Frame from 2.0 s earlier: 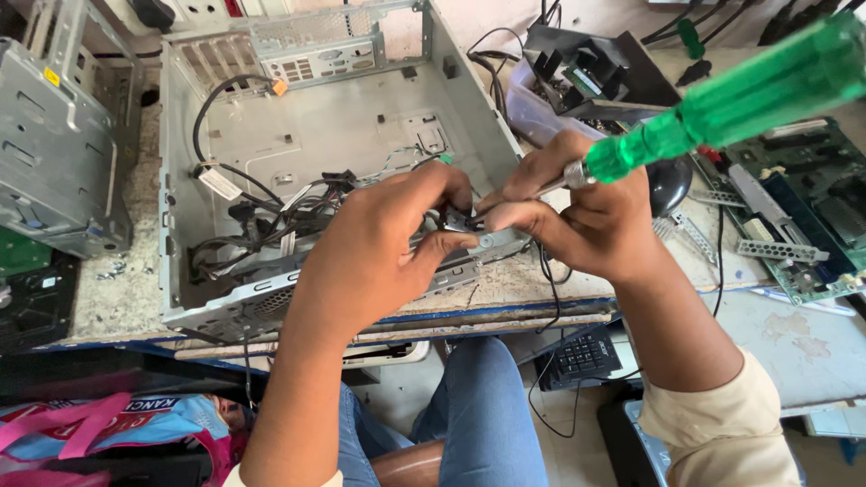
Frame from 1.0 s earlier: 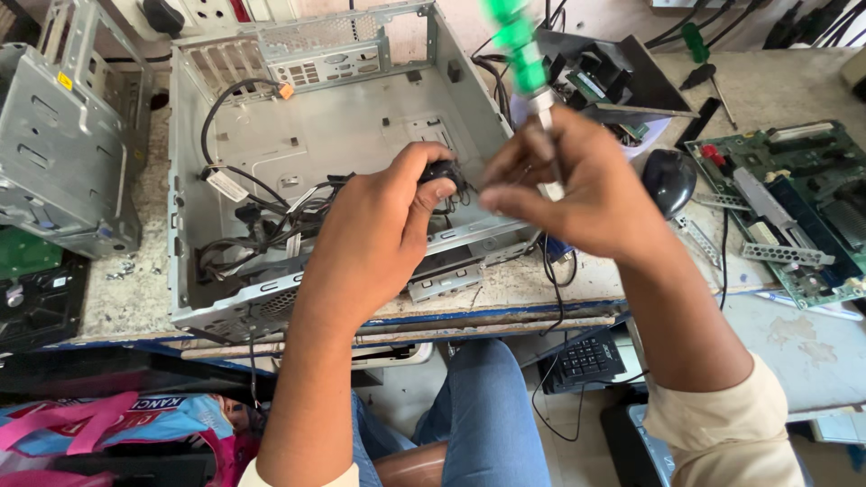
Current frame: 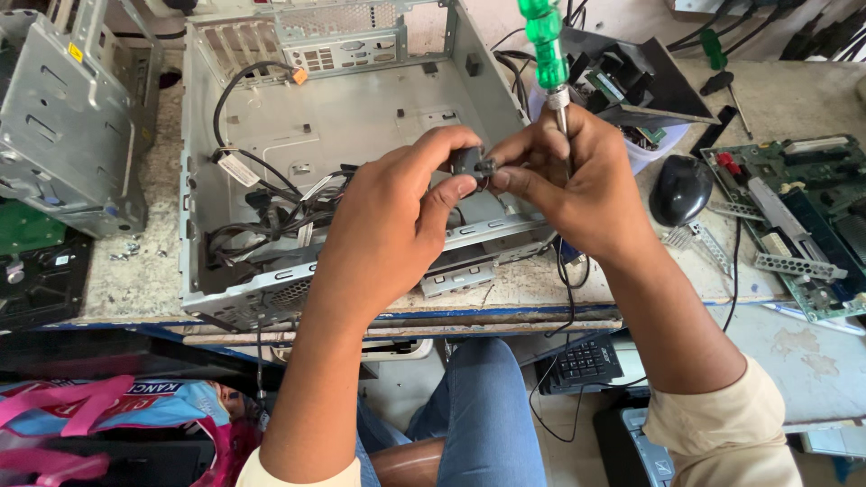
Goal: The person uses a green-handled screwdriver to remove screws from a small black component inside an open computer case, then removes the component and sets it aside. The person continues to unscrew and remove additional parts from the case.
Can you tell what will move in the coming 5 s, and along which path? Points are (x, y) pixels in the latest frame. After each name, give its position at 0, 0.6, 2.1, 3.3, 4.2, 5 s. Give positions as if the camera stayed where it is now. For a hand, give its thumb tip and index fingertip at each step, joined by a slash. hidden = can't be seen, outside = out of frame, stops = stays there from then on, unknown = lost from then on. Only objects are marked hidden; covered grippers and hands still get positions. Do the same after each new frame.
large green-handled screwdriver: (552, 74) (560, 104) (569, 72) (655, 60) (695, 113) (647, 250)
small black wired switch component: (471, 164) (455, 179) (468, 177) (475, 189) (471, 212) (472, 203)
left hand: (471, 181)/(468, 141) (457, 196)/(463, 157) (484, 204)/(474, 148) (481, 216)/(486, 164) (495, 219)/(485, 201) (482, 219)/(466, 183)
right hand: (502, 173)/(553, 156) (496, 184)/(559, 178) (500, 173)/(558, 152) (613, 102)/(580, 120) (623, 147)/(579, 149) (554, 225)/(543, 215)

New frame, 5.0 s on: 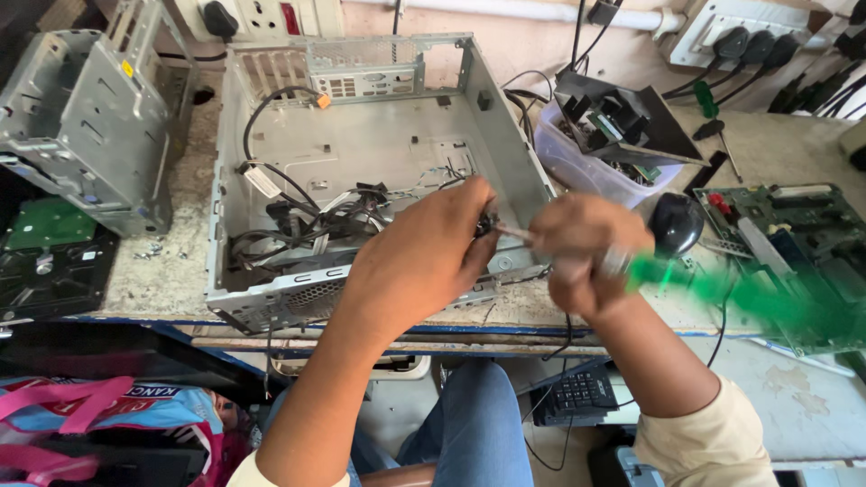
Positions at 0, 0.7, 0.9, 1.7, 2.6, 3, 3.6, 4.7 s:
large green-handled screwdriver: (647, 272) (562, 359) (564, 359) (562, 363) (551, 361) (526, 378) (517, 391) (513, 379)
small black wired switch component: (486, 222) (483, 216) (484, 215) (485, 217) (482, 220) (475, 219) (466, 227) (465, 223)
left hand: (494, 237)/(481, 203) (484, 227)/(470, 208) (478, 226)/(472, 207) (477, 229)/(471, 204) (467, 235)/(475, 200) (471, 231)/(469, 198) (464, 220)/(459, 205) (480, 220)/(462, 201)
right hand: (562, 244)/(552, 235) (495, 289)/(508, 267) (496, 283)/(509, 265) (492, 290)/(509, 273) (490, 277)/(501, 273) (471, 297)/(493, 286) (461, 312)/(481, 300) (464, 293)/(481, 291)

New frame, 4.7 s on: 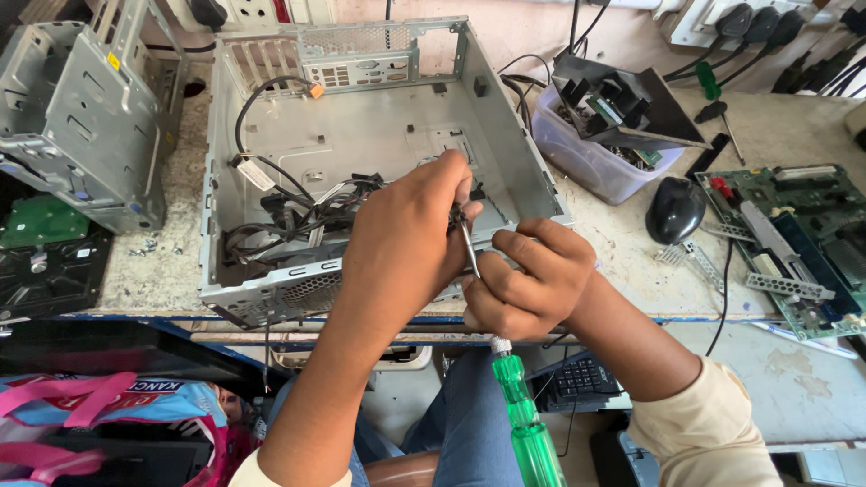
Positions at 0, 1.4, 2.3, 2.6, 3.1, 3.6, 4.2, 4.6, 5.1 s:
large green-handled screwdriver: (507, 371) (507, 360) (558, 319) (608, 288) (587, 302) (589, 295) (565, 305) stops
small black wired switch component: (457, 214) (460, 205) (472, 192) (471, 194) (465, 189) stops
left hand: (473, 210)/(453, 191) (485, 209)/(459, 190) (469, 211)/(487, 170) (493, 224)/(479, 167) (489, 217)/(461, 174) (472, 204)/(466, 162) (467, 205)/(461, 170) stops
right hand: (457, 284)/(474, 282) (462, 270)/(480, 274) (487, 268)/(499, 239) (536, 233)/(530, 225) (520, 244)/(515, 232) (526, 234)/(519, 228) (499, 252)/(499, 234) (502, 246)/(503, 233) (494, 256)/(500, 234)

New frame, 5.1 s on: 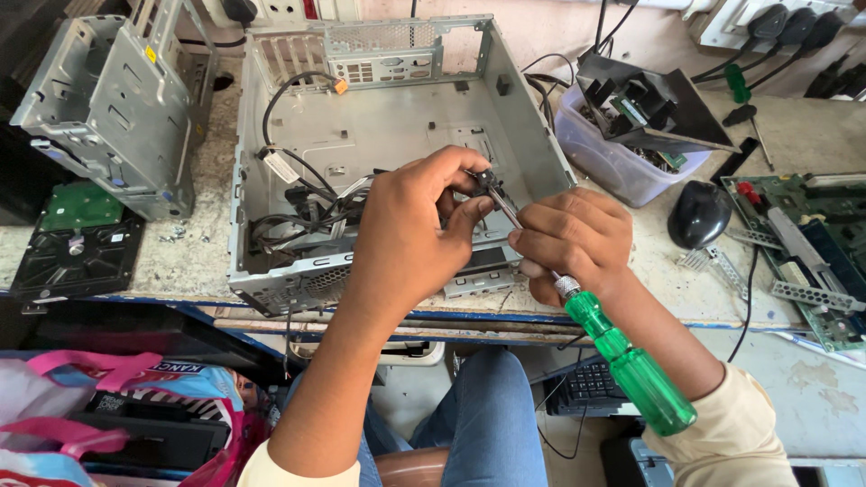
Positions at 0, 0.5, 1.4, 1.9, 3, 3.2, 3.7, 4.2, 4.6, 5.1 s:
large green-handled screwdriver: (582, 308) (573, 319) (571, 321) (571, 320) (558, 319) (557, 321) (558, 313) (564, 318) (578, 301) (667, 80)
right hand: (515, 254)/(521, 233) (503, 273)/(514, 239) (506, 264)/(514, 241) (499, 271)/(512, 241) (499, 258)/(510, 244) (495, 262)/(509, 243) (495, 261)/(511, 239) (499, 263)/(511, 240) (517, 248)/(517, 235) (633, 116)/(617, 164)

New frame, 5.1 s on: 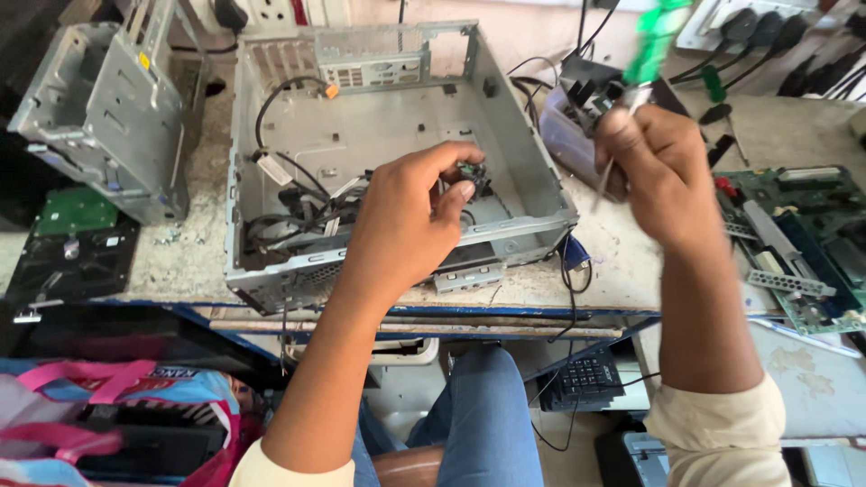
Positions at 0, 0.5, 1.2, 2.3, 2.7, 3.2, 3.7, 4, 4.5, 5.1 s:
large green-handled screwdriver: (641, 74) (596, 174) (580, 198) stops
small black wired switch component: (471, 174) (479, 178) (483, 183) (492, 195) (496, 197) (497, 199) (499, 177) (495, 183) (488, 184) (476, 193)
left hand: (468, 193)/(476, 157) (473, 188)/(490, 162) (487, 196)/(493, 167) (480, 194)/(490, 172) (506, 217)/(503, 175) (499, 217)/(493, 200) (501, 194)/(485, 157) (485, 244)/(459, 202) (492, 285)/(458, 229) (513, 310)/(480, 243)
right hand: (611, 110)/(599, 156) (590, 221)/(631, 236) (583, 167)/(591, 154) (513, 207)/(513, 193) (518, 207)/(523, 195) (520, 214)/(522, 193) (518, 187)/(521, 170) (516, 191)/(517, 175) (509, 191)/(509, 176) (497, 198)/(498, 183)

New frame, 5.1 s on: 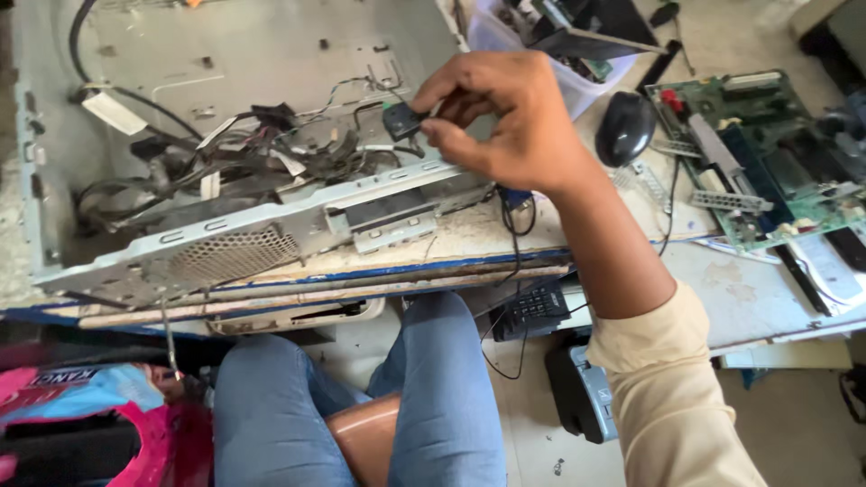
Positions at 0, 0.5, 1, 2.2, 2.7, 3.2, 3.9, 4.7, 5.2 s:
small black wired switch component: (402, 120) (405, 95) (396, 98) (409, 104) (412, 107) (412, 105) (415, 106) (404, 98) (405, 114)
left hand: (443, 283)/(385, 197) (412, 160)/(357, 54) (403, 125)/(390, 65) (425, 134)/(396, 95) (419, 132)/(388, 116) (421, 135)/(398, 85) (425, 139)/(403, 90) (422, 134)/(397, 67) (402, 136)/(392, 101)
right hand: (430, 127)/(428, 106) (436, 107)/(437, 85) (430, 110)/(441, 84) (439, 117)/(439, 113) (443, 120)/(445, 117) (438, 117)/(440, 109) (450, 112)/(446, 107) (431, 115)/(438, 87) (422, 132)/(424, 99)

